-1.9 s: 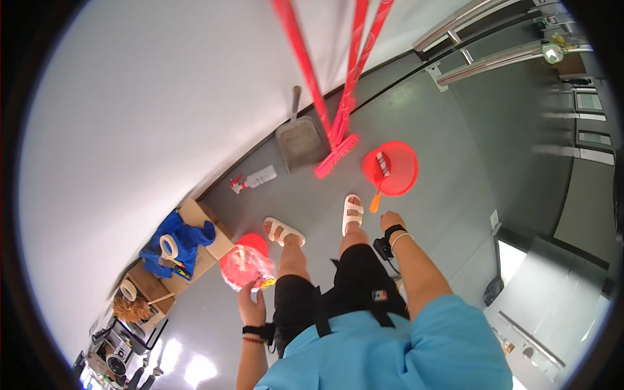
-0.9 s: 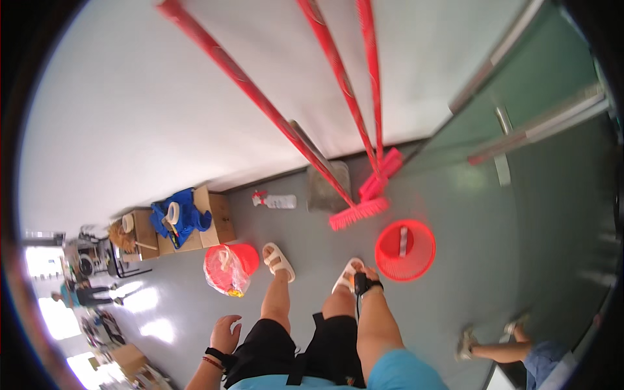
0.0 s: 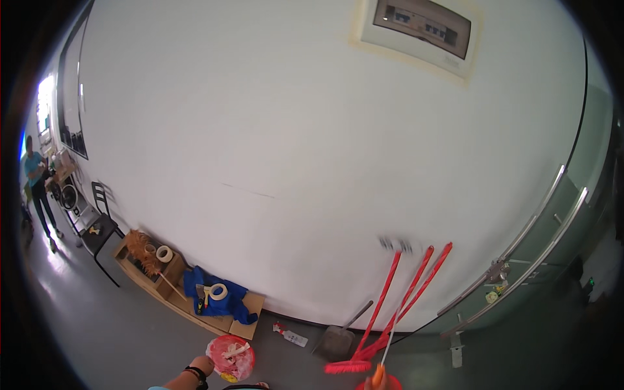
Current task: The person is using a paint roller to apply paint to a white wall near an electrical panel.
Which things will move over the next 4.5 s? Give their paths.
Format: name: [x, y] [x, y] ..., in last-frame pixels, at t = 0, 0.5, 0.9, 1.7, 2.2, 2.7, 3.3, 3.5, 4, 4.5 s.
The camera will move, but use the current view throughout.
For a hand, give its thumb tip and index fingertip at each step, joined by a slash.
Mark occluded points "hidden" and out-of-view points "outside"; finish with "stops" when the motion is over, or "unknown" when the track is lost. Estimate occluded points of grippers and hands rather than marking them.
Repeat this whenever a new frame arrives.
paint roller with orange handle: [397, 314] [377, 160] [379, 151] [361, 223] [343, 262] [340, 266] [337, 271] [337, 275] [350, 248] [377, 200]
left hand: [212, 362]/[210, 365] [203, 376]/[202, 376] [199, 372]/[197, 371] [189, 340]/[189, 340] [184, 350]/[185, 349] [191, 352]/[191, 351] stops
right hand: [365, 381]/[382, 368] [333, 274]/[361, 249] [323, 256]/[353, 232] [318, 318]/[332, 308] [309, 344]/[321, 338] [306, 345]/[318, 340] [306, 348]/[315, 342] [303, 352]/[315, 347] [313, 330]/[325, 323] [333, 296]/[347, 286]

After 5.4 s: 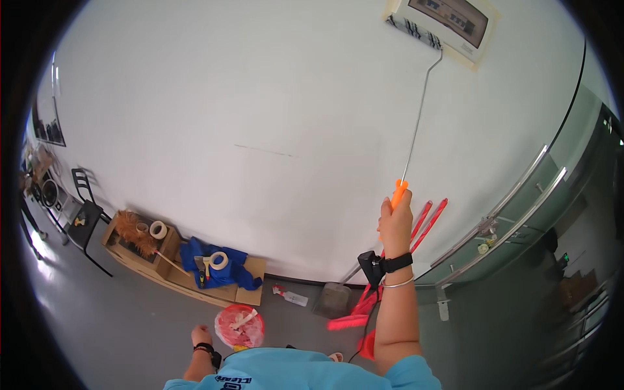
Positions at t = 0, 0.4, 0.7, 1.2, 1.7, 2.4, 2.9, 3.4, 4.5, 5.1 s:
paint roller with orange handle: [420, 112] [426, 119] [418, 137] [391, 192] [376, 221] [373, 224] [402, 192] [435, 151] [430, 166] [402, 222]
left hand: [205, 329]/[206, 328] [206, 330]/[208, 329] [206, 333]/[208, 332] [206, 331]/[208, 330] [206, 332]/[207, 332] [205, 336]/[205, 336] [208, 332]/[210, 332] [210, 332]/[211, 334] [235, 334]/[233, 334] [233, 328]/[232, 329]
right hand: [388, 200]/[397, 193] [393, 203]/[401, 198] [388, 225]/[397, 220] [365, 274]/[375, 268] [356, 294]/[364, 290] [347, 295]/[355, 290] [370, 268]/[378, 268] [402, 233]/[410, 233] [408, 245]/[416, 240] [385, 291]/[392, 288]

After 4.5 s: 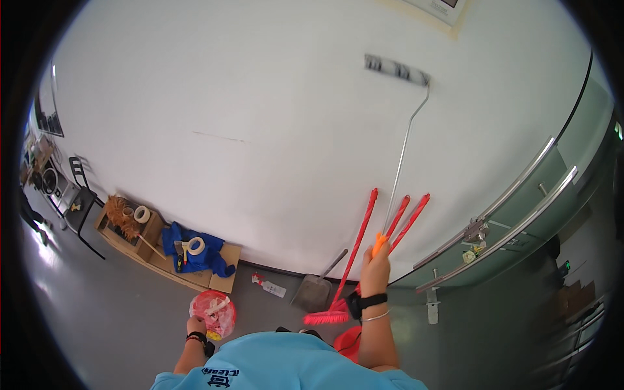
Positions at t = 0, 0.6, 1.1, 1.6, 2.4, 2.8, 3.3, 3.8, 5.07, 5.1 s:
paint roller with orange handle: [403, 154] [373, 218] [367, 241] [381, 209] [439, 124] [447, 114] [422, 111] [388, 186] [420, 167] [423, 163]
left hand: [201, 320]/[201, 320] [200, 314]/[200, 315] [205, 309]/[204, 311] [203, 316]/[202, 318] [209, 325]/[207, 326] [215, 330]/[213, 331] [217, 333]/[214, 333] [204, 331]/[203, 333] [210, 314]/[209, 315] [210, 313]/[209, 314]
right hand: [371, 246]/[381, 241] [347, 294]/[356, 292] [337, 315]/[346, 311] [345, 285]/[355, 284] [398, 219]/[408, 211] [408, 208]/[420, 200] [393, 210]/[404, 205] [358, 275]/[369, 271] [380, 257]/[389, 252] [383, 252]/[392, 247]

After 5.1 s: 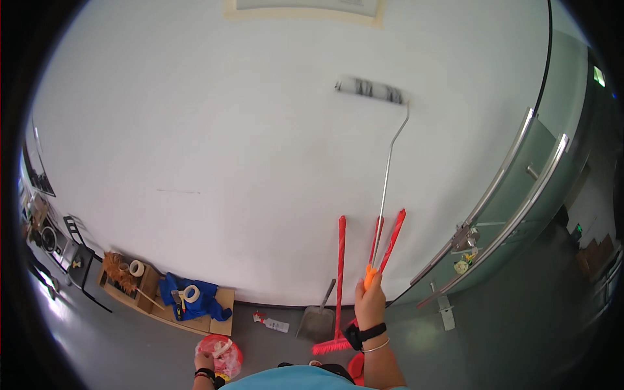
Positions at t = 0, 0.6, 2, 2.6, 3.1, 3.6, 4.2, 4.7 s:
paint roller with orange handle: [387, 177] [413, 115] [405, 213] [453, 132] [411, 227] [393, 267] [418, 196] [444, 130]
left hand: [211, 356]/[210, 357] [170, 212]/[178, 193] [188, 219]/[197, 211] [189, 231]/[196, 220] [210, 219]/[212, 203] [226, 213]/[230, 200] [210, 225]/[214, 219] [207, 226]/[211, 220]
right hand: [360, 281]/[369, 274] [389, 227]/[401, 214] [370, 300]/[378, 298] [417, 232]/[424, 229] [391, 309]/[398, 305] [379, 336]/[385, 332] [386, 285]/[394, 279] [409, 235]/[418, 233]

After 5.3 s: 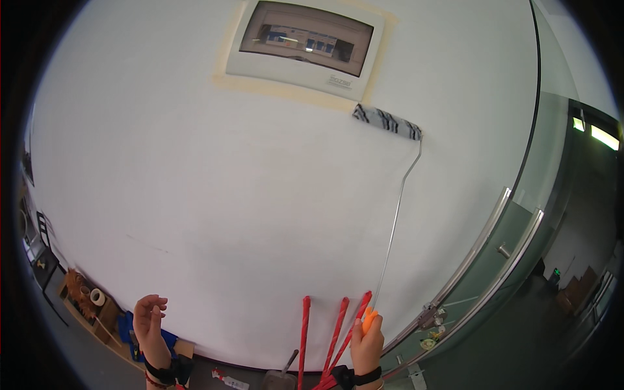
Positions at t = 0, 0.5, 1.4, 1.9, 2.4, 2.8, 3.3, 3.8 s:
paint roller with orange handle: [398, 214] [408, 218] [428, 150] [440, 109] [448, 56] [449, 18] outside outside
left hand: [155, 305]/[157, 299] [150, 303]/[152, 296] [152, 302]/[152, 294] [146, 302]/[145, 294] [150, 302]/[151, 295] [154, 301]/[152, 295] [154, 291]/[151, 279] [162, 274]/[161, 269]
right hand: [357, 321]/[369, 317] [365, 322]/[374, 318] [396, 263]/[405, 261] [416, 204]/[425, 199] [433, 130]/[438, 133] [437, 72]/[444, 77] [442, 27]/[444, 28] [439, 29]/[443, 30]

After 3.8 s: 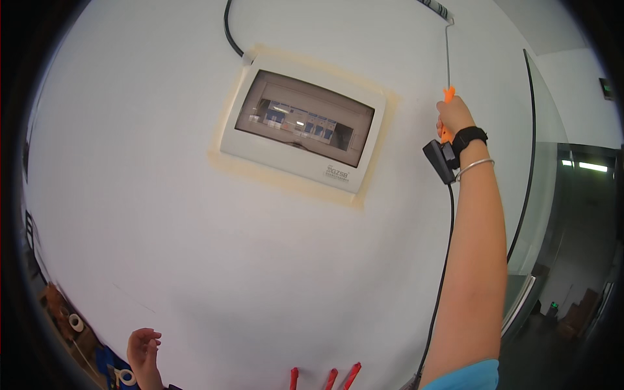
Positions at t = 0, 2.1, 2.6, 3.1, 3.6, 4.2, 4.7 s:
paint roller with orange handle: [449, 58] [390, 309] [360, 362] outside outside [414, 317] [449, 249]
left hand: [151, 338]/[150, 333] [179, 371]/[179, 362] [185, 378]/[185, 369] unknown
right hand: [437, 104]/[440, 103] outside outside outside outside outside [419, 339]/[426, 334]

